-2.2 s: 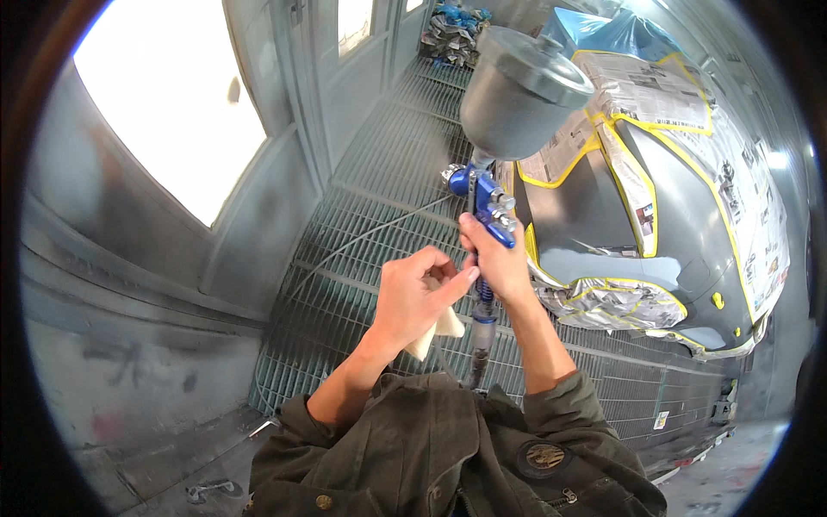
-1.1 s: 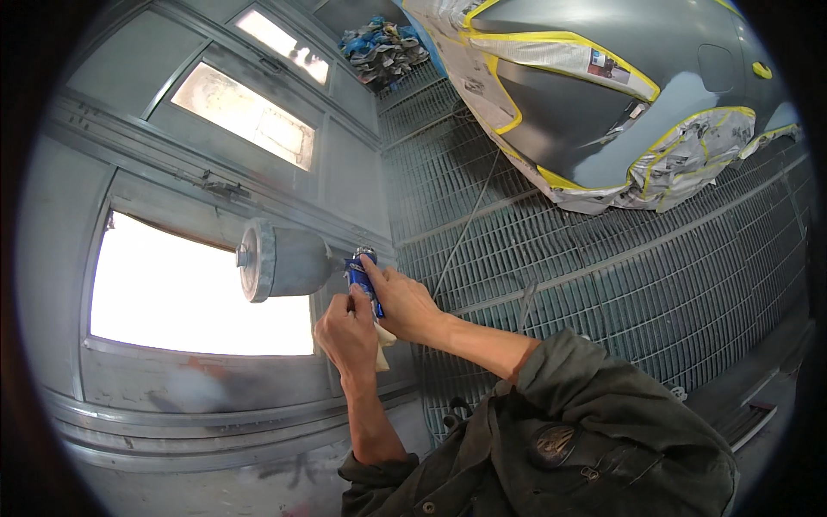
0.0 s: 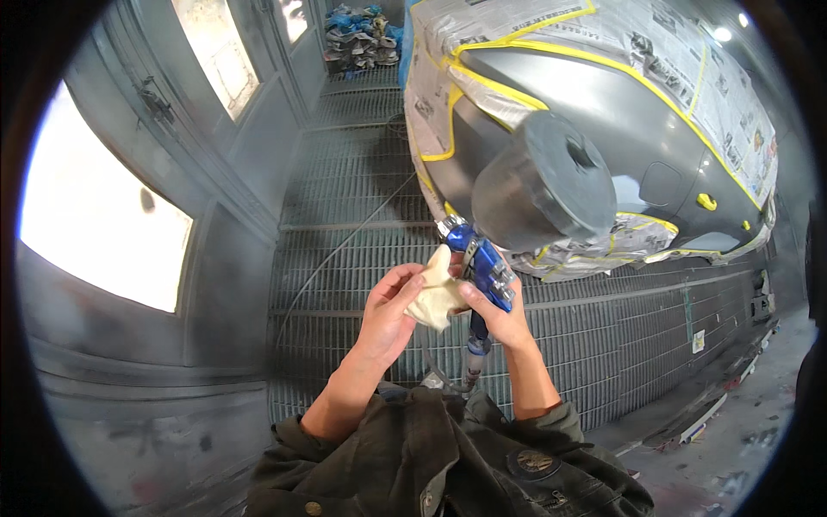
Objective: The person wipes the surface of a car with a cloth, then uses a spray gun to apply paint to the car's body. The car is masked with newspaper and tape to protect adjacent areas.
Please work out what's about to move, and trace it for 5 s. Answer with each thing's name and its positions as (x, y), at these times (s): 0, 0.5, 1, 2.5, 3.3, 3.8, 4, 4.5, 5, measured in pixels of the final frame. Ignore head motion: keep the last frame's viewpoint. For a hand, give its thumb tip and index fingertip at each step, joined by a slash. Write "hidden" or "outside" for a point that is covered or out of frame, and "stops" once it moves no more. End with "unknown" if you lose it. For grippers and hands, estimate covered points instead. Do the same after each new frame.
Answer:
blue spray gun with gray cup: (481, 251) (556, 262) (575, 245) (453, 202) hidden hidden hidden hidden hidden
pale yellow cloth: (435, 292) (506, 319) (515, 257) (423, 196) (407, 109) (411, 133) (411, 132) (400, 113) (444, 198)
gray air hose: (339, 248) (347, 247) (358, 200) (325, 210) hidden hidden hidden hidden hidden
left hand: (419, 280)/(421, 265) (507, 316)/(504, 289) (501, 261)/(497, 220) (427, 194)/(429, 195) (403, 100)/(420, 101) (424, 148)/(418, 141) (419, 132)/(415, 130) (399, 116)/(407, 116) (449, 209)/(441, 191)
right hand: (461, 285)/(465, 249) (527, 309)/(531, 303) (530, 278)/(548, 256) (432, 222)/(445, 227) unknown

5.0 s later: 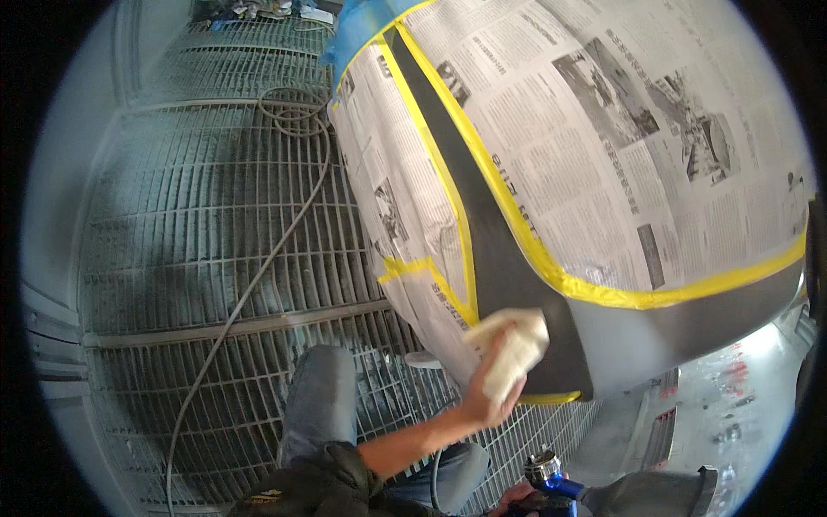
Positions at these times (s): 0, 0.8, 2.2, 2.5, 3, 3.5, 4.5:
blue spray gun with gray cup: hidden outside (547, 495) (581, 495) (679, 482) (744, 459) (731, 402)
pale yellow cloth: (512, 346) (503, 352) (570, 377) (584, 351) (737, 293) hidden (733, 233)
gray air hose: hidden (495, 462) (566, 454) (594, 460) (672, 512) hidden hidden
left hand: (525, 373)/(509, 332) (496, 372)/(525, 368) (556, 404)/(567, 386) (575, 363)/(588, 353) (731, 310)/(732, 297) unknown

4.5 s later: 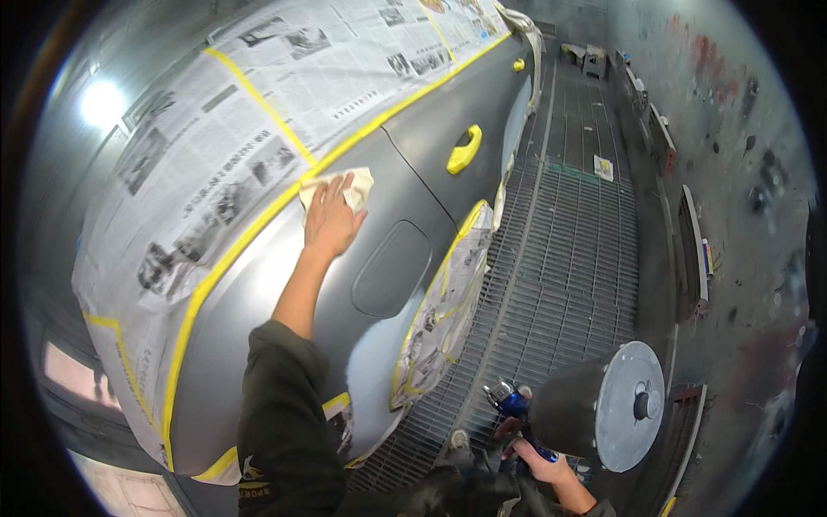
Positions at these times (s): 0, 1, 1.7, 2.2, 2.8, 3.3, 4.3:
blue spray gun with gray cup: (530, 407) (565, 349) (502, 481) (506, 477) (509, 390) (589, 220) (586, 113)
pale yellow cloth: (336, 191) (415, 272) (348, 432) (369, 446) (351, 261) (413, 121) (498, 77)
gray air hose: hidden (537, 393) (478, 506) (475, 474) hidden hidden hidden
left hand: (365, 210)/(349, 191) (420, 294)/(419, 281) (349, 441)/(363, 425) (361, 454)/(370, 442) (367, 289)/(375, 248) (437, 135)/(421, 117) (508, 88)/(506, 81)
right hand: (512, 444)/(523, 399) (561, 374)/(551, 368) (492, 502)/(495, 477) (496, 490)/(489, 489) (524, 419)/(514, 411) (593, 238)/(582, 233) (589, 116)/(583, 116)

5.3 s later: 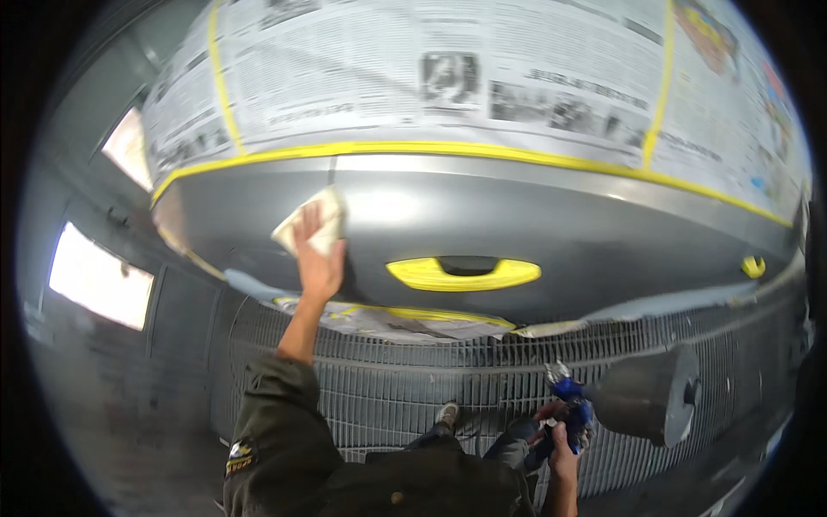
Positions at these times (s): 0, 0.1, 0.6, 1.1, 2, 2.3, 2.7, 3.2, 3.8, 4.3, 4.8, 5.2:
blue spray gun with gray cup: (584, 398) (581, 407) (614, 423) (658, 442) (531, 442) (550, 444) (614, 430) (629, 424) (631, 417) (687, 394) (734, 361) (748, 349)
pale yellow cloth: (311, 224) (368, 220) (672, 248) (665, 280) (440, 297) (506, 305) (638, 284) (580, 305) (512, 315) (714, 233) (771, 226) (783, 231)
left hand: (360, 239)/(354, 207) (392, 247)/(395, 219) (657, 268)/(675, 268) (659, 294)/(668, 286) (431, 314)/(451, 309) (493, 322)/(504, 316) (627, 295)/(636, 294) (574, 309)/(581, 311) (502, 323)/(503, 318) (698, 253)/(715, 252) (765, 241)/(772, 238) (779, 245)/(783, 237)
right hand: (562, 423)/(563, 403) (556, 431)/(556, 411) (596, 445)/(594, 435) (648, 449)/(643, 441) (507, 460)/(529, 433) (536, 456)/(550, 438) (611, 437)/(612, 427) (624, 430)/(631, 420) (631, 420)/(628, 414) (684, 402)/(682, 393) (732, 368)/(730, 362) (749, 361)/(746, 357)

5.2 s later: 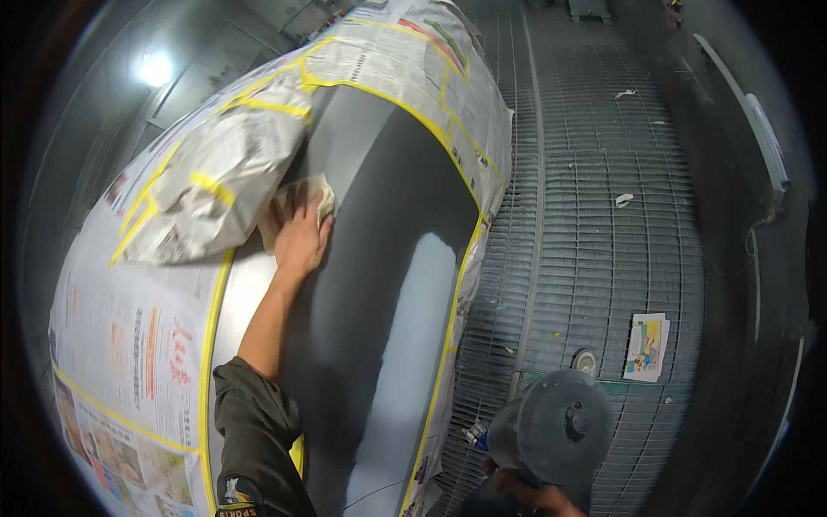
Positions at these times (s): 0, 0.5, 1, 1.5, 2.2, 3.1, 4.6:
blue spray gun with gray cup: (494, 442) (577, 369) (548, 399) (458, 507) (484, 487) (581, 369) (591, 367)
pale yellow cloth: (298, 209) (335, 111) (329, 277) outside (334, 465) (419, 218) (445, 285)
left hand: (329, 220)/(317, 193) (356, 120)/(354, 93) (339, 312)/(361, 276) outside (343, 482)/(326, 458) (426, 236)/(432, 222) (449, 306)/(455, 291)
right hand: (500, 481)/(495, 473) (565, 397)/(563, 397) (538, 429)/(534, 416) outside outside/(484, 508) (574, 396)/(574, 373) (581, 381)/(584, 370)

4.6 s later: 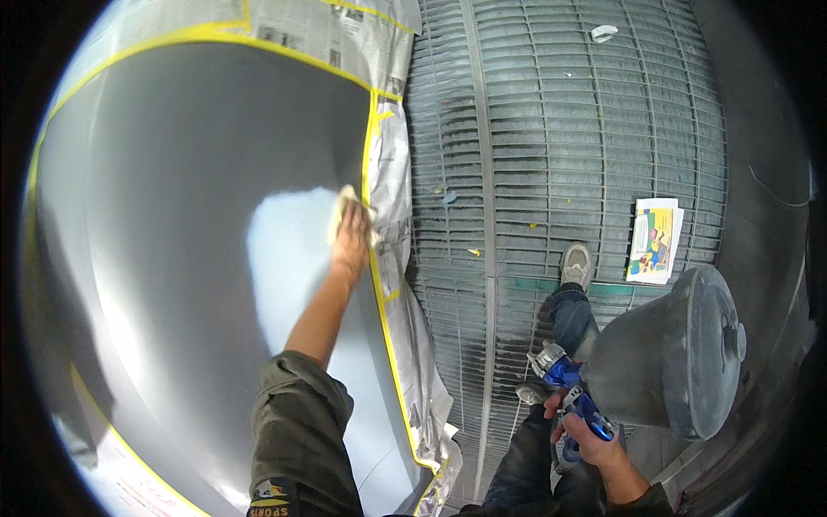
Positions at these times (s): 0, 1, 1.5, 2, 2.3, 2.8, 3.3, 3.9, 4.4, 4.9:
blue spray gun with gray cup: (580, 380) outside outside outside outside outside hidden hidden hidden hidden
pale yellow cloth: (350, 217) (380, 484) outside outside outside outside outside (709, 324) hidden hidden
left hand: (366, 246)/(367, 219) (386, 490)/(384, 478) outside outside outside outside outside (719, 345)/(689, 335) unknown
right hand: (560, 420)/(569, 374) outside outside outside outside outside unknown

